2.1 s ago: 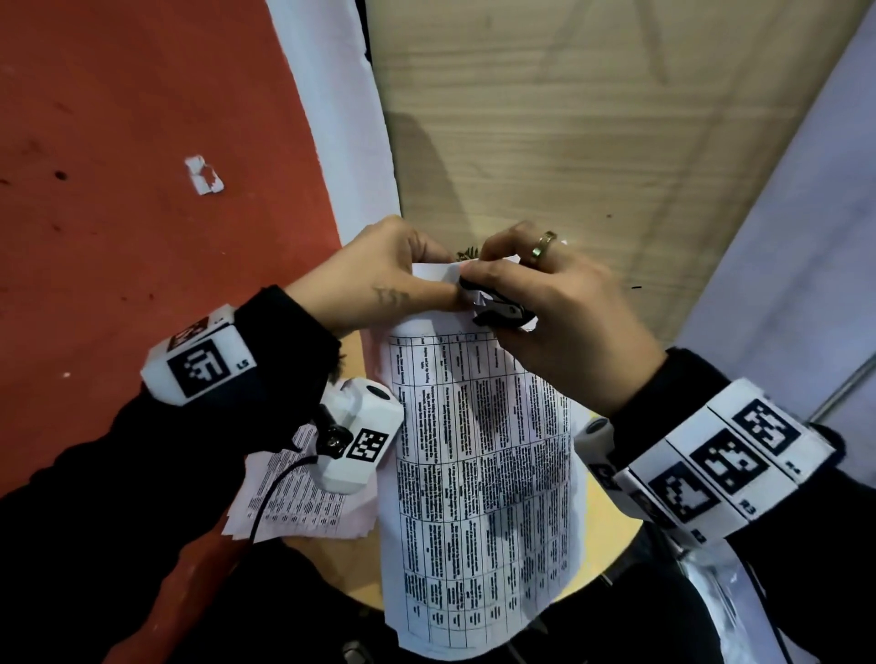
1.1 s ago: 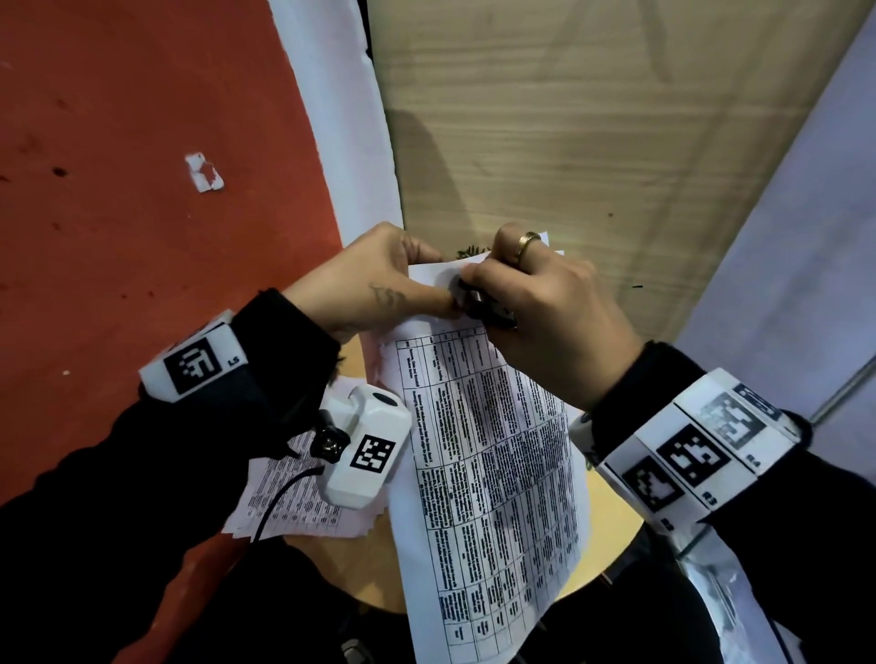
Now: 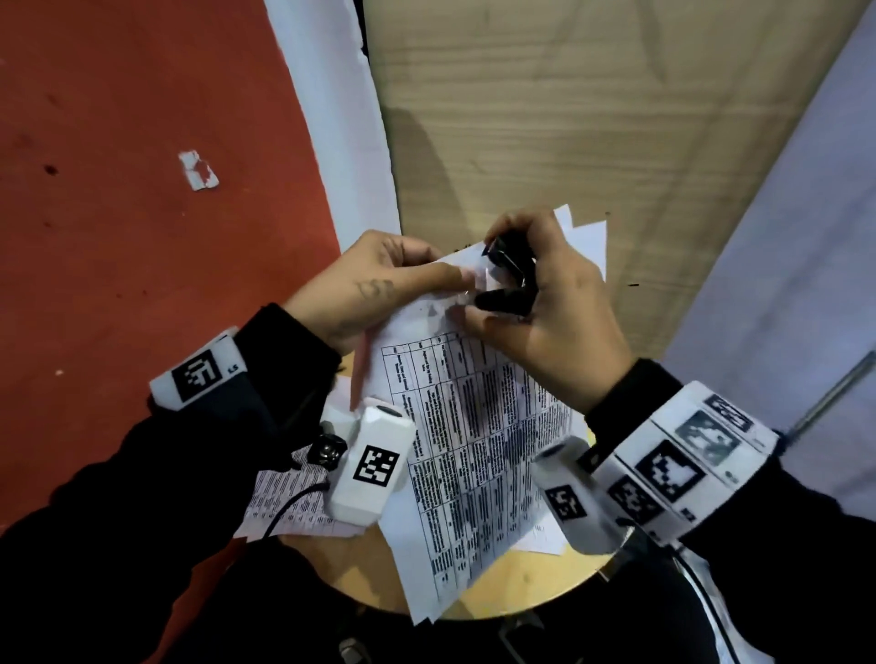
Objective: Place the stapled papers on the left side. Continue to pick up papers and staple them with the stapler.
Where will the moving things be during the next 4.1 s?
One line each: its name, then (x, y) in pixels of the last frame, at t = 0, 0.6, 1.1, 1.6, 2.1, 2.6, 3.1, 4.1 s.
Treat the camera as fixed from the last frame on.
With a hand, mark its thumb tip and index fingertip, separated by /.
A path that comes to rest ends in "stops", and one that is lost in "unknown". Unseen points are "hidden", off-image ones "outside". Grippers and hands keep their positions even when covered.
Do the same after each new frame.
black staple remover: (511, 274) (505, 268) (515, 250) (533, 245) (538, 299) (534, 258) (486, 327) (502, 477)
set of printed sheets: (472, 411) (464, 431) (473, 395) (457, 372) (413, 345) (393, 318) (323, 349) (327, 406)
left hand: (483, 288)/(465, 294) (466, 279)/(460, 289) (476, 266)/(472, 278) (455, 273)/(435, 289) (383, 253)/(348, 272) (317, 269)/(299, 251) (278, 340)/(269, 328) (432, 438)/(408, 446)
right hand: (458, 302)/(482, 236) (463, 283)/(478, 231) (473, 261)/(490, 214) (487, 265)/(508, 240) (513, 325)/(520, 298) (482, 283)/(512, 269) (455, 328)/(470, 325) (499, 484)/(506, 479)

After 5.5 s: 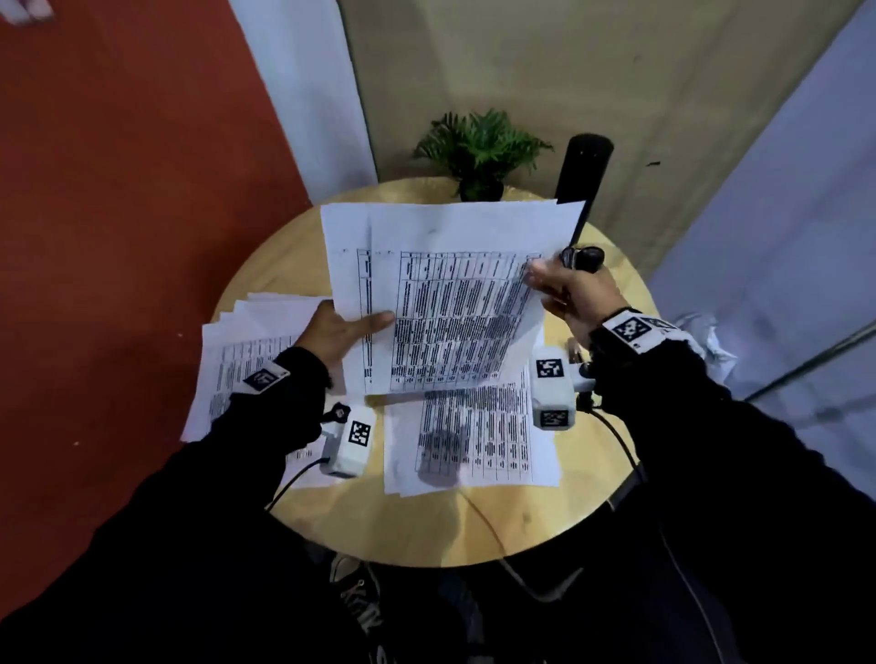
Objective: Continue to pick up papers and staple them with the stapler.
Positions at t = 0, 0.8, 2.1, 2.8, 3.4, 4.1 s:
black staple remover: (584, 259) (664, 224) (417, 229) (426, 256) (451, 242) (492, 206)
set of printed sheets: (445, 298) (454, 276) (395, 364) (410, 367) (394, 369) (428, 352)
left hand: (391, 319)/(382, 302) (391, 230)/(360, 202) (357, 209)/(308, 229) (399, 278)/(366, 248) (414, 273)/(396, 255) (408, 208)/(411, 197)
right hand: (531, 262)/(554, 253) (578, 237)/(592, 223) (395, 306)/(355, 169) (390, 260)/(390, 203) (391, 265)/(387, 190) (365, 268)/(398, 121)

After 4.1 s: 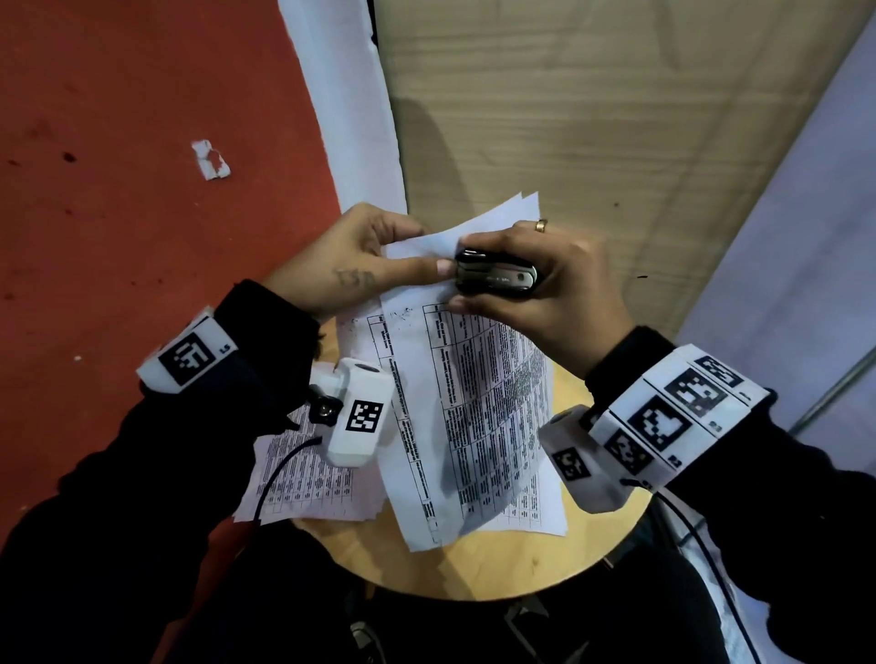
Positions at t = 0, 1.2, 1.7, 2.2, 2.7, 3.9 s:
black staple remover: (495, 274) (498, 253) (505, 247) (521, 260) (570, 269) (495, 305)
set of printed sheets: (458, 376) (470, 421) (474, 411) (450, 366) (446, 337) (423, 362)
left hand: (462, 272)/(463, 269) (454, 264)/(457, 277) (485, 262)/(479, 271) (475, 271)/(452, 275) (433, 266)/(423, 270) (434, 252)/(417, 256)
right hand: (443, 294)/(458, 241) (450, 266)/(474, 231) (465, 262)/(477, 227) (471, 296)/(490, 275) (530, 274)/(542, 267) (439, 329)/(481, 282)

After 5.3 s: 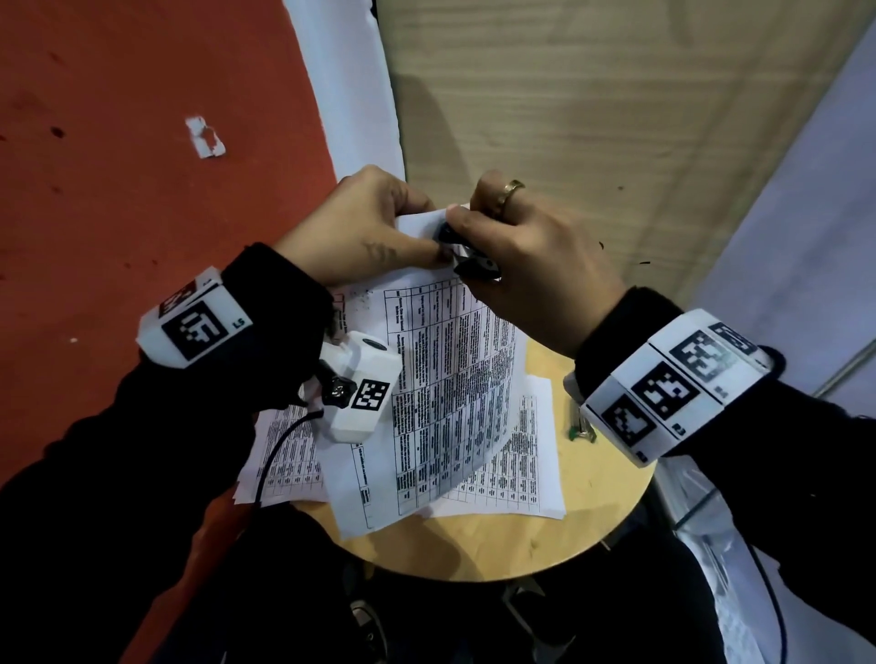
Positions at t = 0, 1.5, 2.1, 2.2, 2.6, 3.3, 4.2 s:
black staple remover: (469, 255) (472, 261) (494, 245) (494, 246) (495, 248) (516, 230) (496, 229)
set of printed sheets: (427, 370) (429, 375) (445, 367) (447, 370) (446, 370) (450, 367) (480, 414)
left hand: (459, 255)/(453, 257) (460, 287)/(460, 263) (467, 268)/(464, 250) (462, 254)/(470, 245) (460, 263)/(463, 249) (463, 252)/(461, 255) (458, 243)/(461, 257)
right hand: (470, 258)/(463, 234) (459, 257)/(467, 248) (465, 266)/(463, 221) (467, 264)/(466, 217) (466, 266)/(465, 218) (450, 262)/(500, 213) (451, 239)/(487, 206)

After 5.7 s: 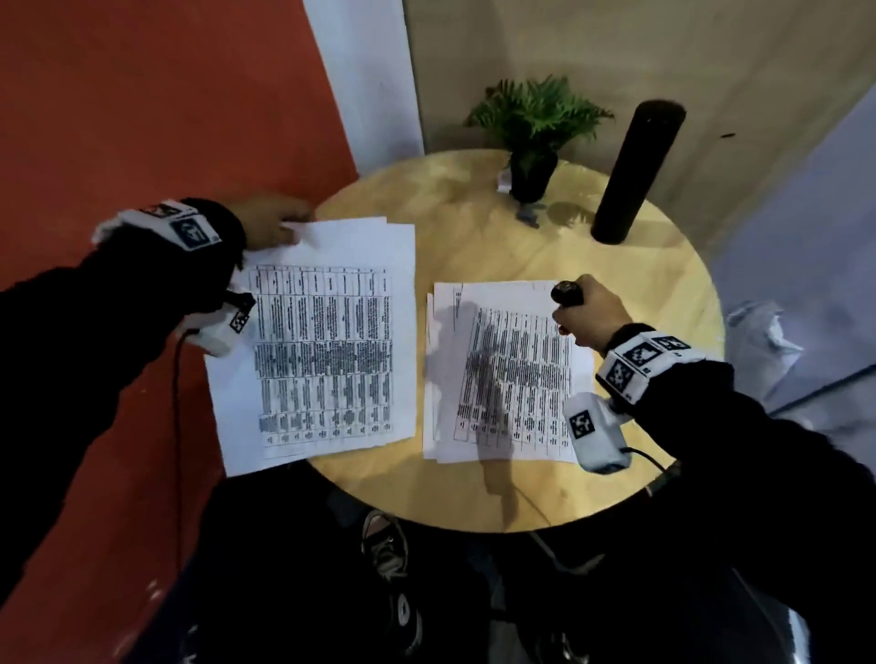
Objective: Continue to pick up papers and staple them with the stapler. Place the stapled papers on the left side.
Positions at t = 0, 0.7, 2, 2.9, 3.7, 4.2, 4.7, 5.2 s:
black staple remover: (567, 293) (535, 400) (568, 388) (660, 221) (668, 167) (549, 143) (534, 166) (542, 163)
set of printed sheets: (509, 372) (509, 372) (507, 335) (520, 252) (483, 268) (479, 289) (482, 308) (481, 316)
left hand: (292, 233)/(299, 225) (456, 318)/(448, 308) (472, 310)/(463, 308) (448, 239)/(392, 210) (460, 172)/(457, 147) (473, 139)/(478, 97) (506, 159)/(499, 103) (490, 167)/(503, 110)
right hand: (561, 308)/(562, 297) (538, 412)/(520, 367) (567, 391)/(574, 361) (615, 227)/(635, 214) (597, 167)/(651, 141) (519, 177)/(516, 82) (529, 184)/(501, 132) (522, 183)/(502, 127)

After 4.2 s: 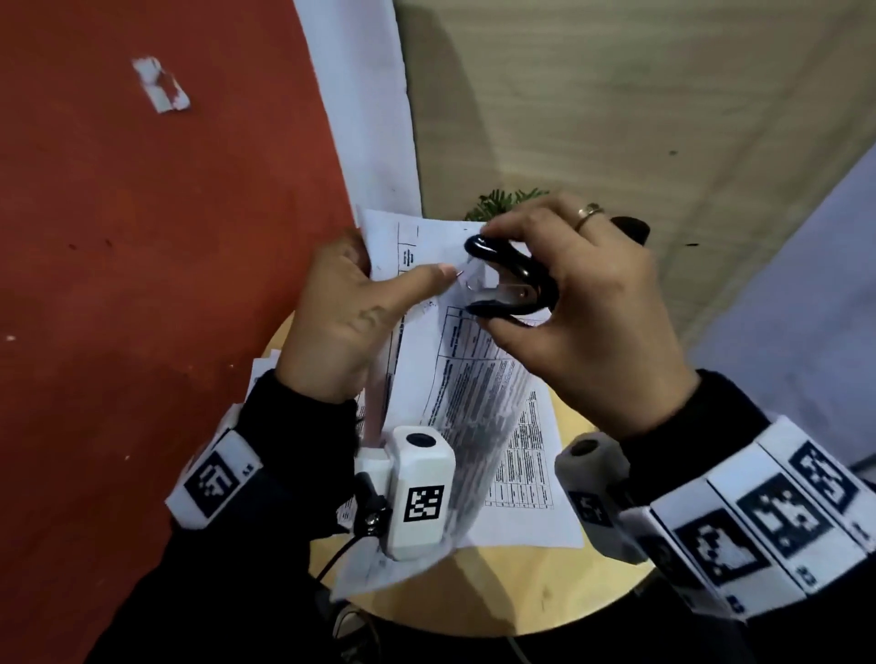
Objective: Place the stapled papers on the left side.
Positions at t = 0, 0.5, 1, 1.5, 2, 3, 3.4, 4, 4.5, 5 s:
black staple remover: (511, 278) (499, 293) (505, 292) (504, 300) (516, 297) (572, 263) (547, 269) (518, 301) (525, 292) (502, 295)
set of printed sheets: (452, 390) (453, 407) (452, 414) (447, 419) (466, 432) (472, 385) (435, 388) (432, 358) (444, 388) (458, 438)
left hand: (452, 268)/(455, 241) (477, 286)/(471, 247) (465, 291)/(474, 252) (465, 295)/(473, 259) (465, 297)/(476, 254) (461, 295)/(455, 267) (436, 290)/(428, 257) (420, 270)/(363, 178) (469, 287)/(452, 293) (474, 296)/(457, 303)
right hand: (487, 301)/(484, 234) (496, 306)/(473, 268) (488, 306)/(473, 264) (489, 312)/(480, 279) (480, 306)/(483, 274) (507, 284)/(520, 238) (517, 307)/(525, 251) (490, 363)/(475, 296) (491, 343)/(481, 268) (480, 301)/(468, 265)

